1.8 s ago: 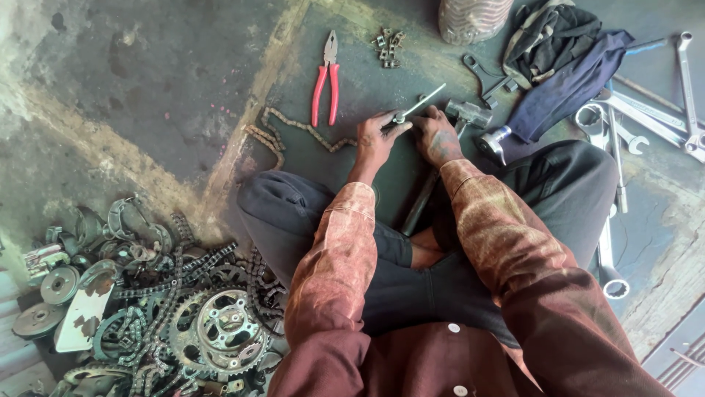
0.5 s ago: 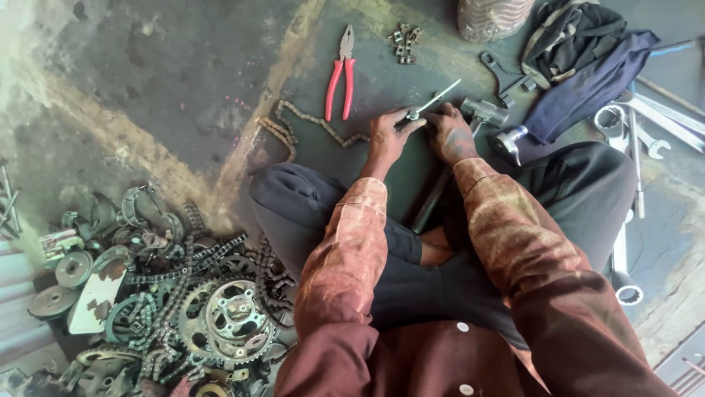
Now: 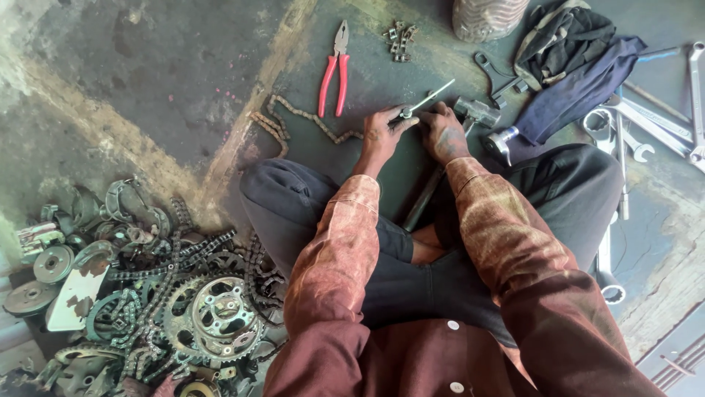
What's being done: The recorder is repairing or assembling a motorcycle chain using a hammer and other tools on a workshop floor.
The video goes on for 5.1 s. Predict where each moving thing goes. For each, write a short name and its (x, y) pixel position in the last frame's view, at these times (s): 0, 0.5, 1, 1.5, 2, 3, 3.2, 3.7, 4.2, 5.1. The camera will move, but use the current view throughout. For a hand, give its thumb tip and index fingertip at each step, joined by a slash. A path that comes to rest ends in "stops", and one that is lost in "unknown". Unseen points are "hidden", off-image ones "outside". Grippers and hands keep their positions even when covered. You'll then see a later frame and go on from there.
T-handle chain breaker tool: (407, 112) (408, 112) (407, 112) (409, 106) (409, 100) stops
metal hammer: (438, 172) (438, 172) (438, 172) (451, 158) (479, 138) (424, 153) (423, 152) (418, 149) stops
rusty motorcycle chain: (298, 111) (300, 110) (300, 110) (300, 107) (300, 99) (309, 102) stops
left hand: (417, 119)/(410, 105) (419, 119)/(412, 105) (418, 119)/(411, 105) (421, 112)/(412, 97) (424, 104)/(414, 90) (429, 103)/(423, 85) (429, 101)/(422, 83) stops
right hand: (420, 124)/(419, 116) (423, 127)/(419, 113) (422, 124)/(419, 111) (450, 123)/(480, 106) (473, 117)/(474, 120) (418, 163)/(442, 117) (417, 162)/(441, 114) (413, 160)/(436, 111) stops

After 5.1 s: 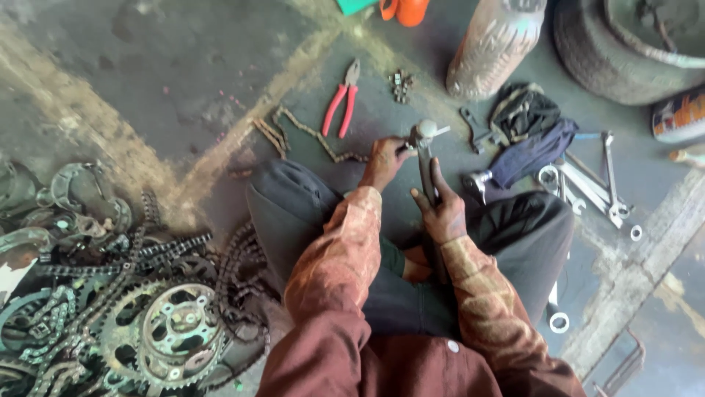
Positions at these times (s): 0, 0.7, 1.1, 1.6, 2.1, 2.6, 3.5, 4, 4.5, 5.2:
T-handle chain breaker tool: (408, 146) (397, 135) (377, 120) (376, 114) (394, 120) (394, 120) (394, 120) (394, 120) (394, 120) (390, 125)
metal hammer: (427, 182) (443, 187) (466, 194) (464, 184) (458, 187) (457, 193) (448, 184) stops
rusty motorcycle chain: (302, 129) (311, 118) (311, 118) (311, 118) (311, 118) (311, 118) (336, 123) (338, 118) stops
left hand: (416, 152)/(410, 141) (407, 144)/(399, 139) (388, 123)/(376, 126) (388, 126)/(375, 125) (450, 109)/(435, 99) (451, 142)/(440, 131) (411, 159)/(412, 150) (408, 155)/(413, 148) (410, 162)/(413, 149) (399, 135)/(376, 140)
right hand: (413, 191)/(438, 157) (428, 187)/(454, 159) (448, 182)/(463, 172) (442, 179)/(449, 175) (431, 181)/(445, 172) (428, 179)/(458, 160) (431, 165)/(425, 155) (434, 154)/(427, 143) (431, 158)/(426, 145) (425, 161)/(422, 148)

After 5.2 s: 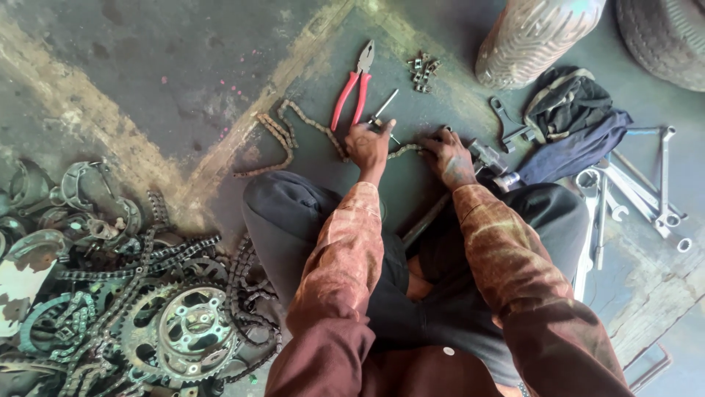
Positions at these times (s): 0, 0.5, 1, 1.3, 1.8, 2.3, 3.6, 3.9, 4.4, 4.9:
T-handle chain breaker tool: (377, 121) (376, 97) (397, 167) (449, 220) (451, 187) (403, 168) (391, 170) stops
rusty motorcycle chain: (310, 121) (276, 132) (276, 132) (276, 132) (276, 132) (289, 142) (285, 150) (284, 149) (285, 150) (290, 150)
left hand: (394, 123)/(368, 127) (388, 92)/(388, 97) (396, 142)/(423, 123) (447, 190)/(454, 167) (407, 160)/(413, 134) (415, 169)/(412, 150) (420, 162)/(415, 155) stops
right hand: (423, 156)/(420, 140) (645, 5)/outside outside (472, 189)/(465, 172) (452, 167)/(448, 162) (416, 166)/(419, 150) (413, 167)/(412, 156) (414, 168)/(413, 157) (416, 164)/(413, 154) (415, 168)/(411, 159)

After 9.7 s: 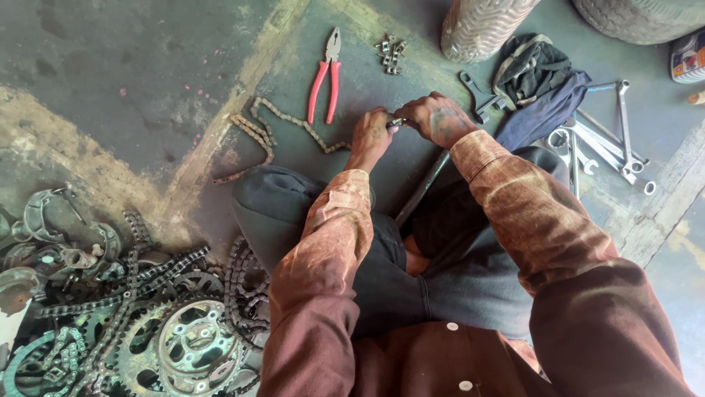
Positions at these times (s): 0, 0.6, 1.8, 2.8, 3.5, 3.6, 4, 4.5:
left hand: (395, 127)/(391, 120) (393, 125)/(390, 121) (380, 134)/(374, 122) (385, 287)/(411, 255) (391, 131)/(387, 123) (391, 131)/(389, 126) (390, 132)/(387, 128) (395, 132)/(389, 120)

